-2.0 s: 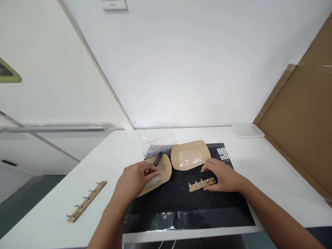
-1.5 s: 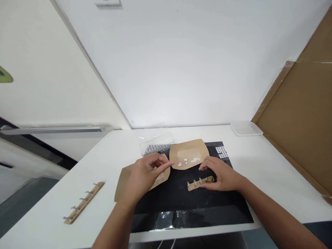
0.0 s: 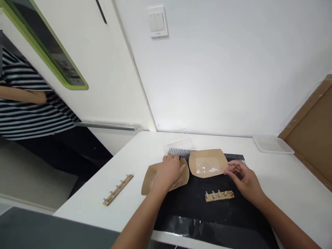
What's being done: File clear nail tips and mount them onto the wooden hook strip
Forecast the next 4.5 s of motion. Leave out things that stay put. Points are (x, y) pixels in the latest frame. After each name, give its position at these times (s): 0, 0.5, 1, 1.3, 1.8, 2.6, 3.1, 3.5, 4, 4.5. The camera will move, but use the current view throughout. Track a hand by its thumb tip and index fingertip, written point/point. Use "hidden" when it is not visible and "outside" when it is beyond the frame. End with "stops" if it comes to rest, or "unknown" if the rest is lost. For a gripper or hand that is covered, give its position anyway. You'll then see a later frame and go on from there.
black curved nail file: (180, 162) (181, 158) (197, 157) (194, 157) (195, 160) (198, 161) (197, 157) (191, 151) stops
clear nail tip: (225, 172) (226, 172) (212, 158) (210, 158) (209, 161) (208, 164) (208, 162) (213, 161) (211, 164) (212, 164)
left hand: (182, 165)/(178, 163) (183, 157)/(183, 157) (206, 160)/(209, 159) (207, 165)/(212, 161) (208, 167)/(210, 172) (206, 168)/(205, 177) (205, 165)/(209, 165) (206, 164)/(205, 149) (206, 165)/(212, 164) (208, 166)/(210, 166)
right hand: (227, 171)/(227, 166) (227, 171)/(227, 174) (215, 156)/(215, 162) (213, 157)/(212, 161) (211, 160)/(212, 163) (210, 160)/(213, 166) (210, 161)/(212, 166) (214, 160)/(216, 158) (213, 162)/(217, 163) (214, 163)/(215, 165)

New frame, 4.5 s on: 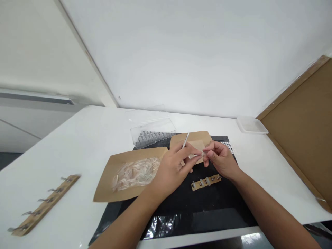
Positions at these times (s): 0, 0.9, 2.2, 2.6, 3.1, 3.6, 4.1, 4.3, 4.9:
black curved nail file: (183, 148) hidden (191, 158) (191, 158) (192, 160) (193, 155) stops
clear nail tip: (202, 154) (206, 153) (201, 145) (200, 143) (201, 148) (202, 143) (199, 149) stops
right hand: (206, 153)/(205, 153) (207, 154)/(205, 152) (204, 146)/(203, 149) (203, 144)/(204, 153) (204, 144)/(206, 154) (205, 142)/(206, 150) (203, 144)/(204, 153) stops

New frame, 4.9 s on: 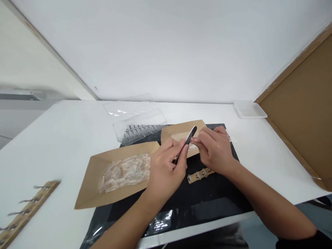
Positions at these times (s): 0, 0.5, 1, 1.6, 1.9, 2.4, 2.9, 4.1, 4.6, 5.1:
black curved nail file: (183, 149) (172, 140) (148, 146) (174, 144) (184, 139) (176, 140) (176, 143) (177, 144) stops
clear nail tip: (191, 140) (197, 139) (191, 145) (204, 141) (205, 132) (196, 124) (186, 126) (183, 136) (183, 130) (186, 127)
left hand: (188, 146)/(191, 159) (176, 139)/(178, 134) (150, 147)/(133, 144) (176, 142)/(172, 129) (182, 143)/(183, 142) (179, 139)/(181, 151) (181, 142)/(185, 150) (180, 146)/(181, 160) stops
right hand: (196, 136)/(198, 145) (199, 137)/(202, 143) (192, 147)/(192, 149) (210, 140)/(206, 147) (210, 135)/(204, 138) (198, 125)/(195, 125) (191, 124)/(191, 131) (188, 132)/(190, 139) (189, 128)/(191, 136) (190, 127)/(192, 136)

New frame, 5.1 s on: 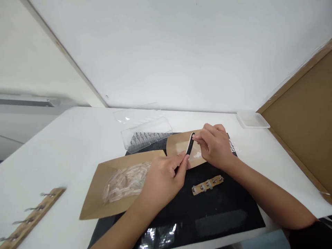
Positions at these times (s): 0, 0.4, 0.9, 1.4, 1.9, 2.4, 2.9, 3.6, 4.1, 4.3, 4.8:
black curved nail file: (186, 154) (185, 154) (187, 154) (185, 153) (183, 149) (186, 147) (184, 145) (185, 150) (189, 161) (189, 161) (185, 155)
clear nail tip: (193, 137) (190, 147) (192, 143) (191, 146) (200, 157) (200, 158) (200, 157) (200, 161) stops
left hand: (188, 158)/(188, 172) (188, 157)/(186, 171) (188, 157)/(187, 171) (187, 156)/(187, 166) (188, 153)/(186, 133) (195, 159)/(199, 154) (195, 160)/(198, 157) (194, 163)/(202, 162) (188, 166)/(199, 161) (189, 165)/(198, 161) (190, 163)/(197, 160)
right hand: (197, 138)/(198, 146) (195, 140)/(198, 149) (195, 140)/(197, 148) (195, 143)/(198, 151) (199, 155)/(201, 147) (202, 160)/(207, 158) (201, 162)/(203, 151) (202, 163)/(203, 157) stops

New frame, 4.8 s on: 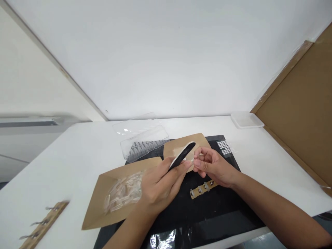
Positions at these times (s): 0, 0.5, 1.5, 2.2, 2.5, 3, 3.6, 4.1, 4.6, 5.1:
black curved nail file: (178, 159) (174, 149) (176, 151) (177, 149) (177, 149) (183, 153) (190, 157) stops
clear nail tip: (193, 163) (194, 162) (191, 160) (193, 161) (193, 160) (195, 159) (191, 158) (192, 159) (194, 154) (197, 151)
left hand: (183, 166)/(189, 163) (181, 159)/(184, 157) (185, 161)/(187, 159) (187, 163)/(189, 161) (191, 161)/(191, 164) (183, 159)/(178, 134) (189, 164)/(194, 151) (188, 166)/(194, 152) (188, 167)/(195, 154) (188, 165)/(193, 150)
right hand: (194, 164)/(196, 160) (194, 162)/(197, 161) (191, 163)/(195, 159) (191, 165)/(192, 159) (193, 163)/(194, 160) (199, 158)/(197, 156) (195, 159)/(194, 161) (198, 159)/(197, 165) (198, 154)/(199, 160) (199, 152)/(201, 157)

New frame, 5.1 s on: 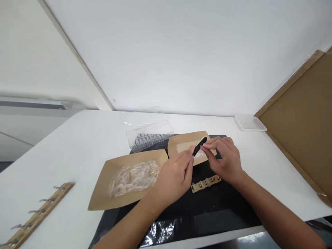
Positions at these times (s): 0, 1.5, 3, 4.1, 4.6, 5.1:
black curved nail file: (194, 153) (183, 150) (178, 154) stops
clear nail tip: (202, 147) (203, 164) hidden hidden hidden hidden
left hand: (193, 160)/(198, 147) (205, 164)/(193, 152) (208, 177)/(209, 176) (198, 174)/(207, 172) (202, 192)/(207, 180) (202, 189)/(205, 180)
right hand: (204, 149)/(206, 153) (200, 184)/(199, 161) (211, 197)/(216, 174) (214, 191)/(214, 175) (212, 176)/(209, 173) (213, 171)/(211, 175)

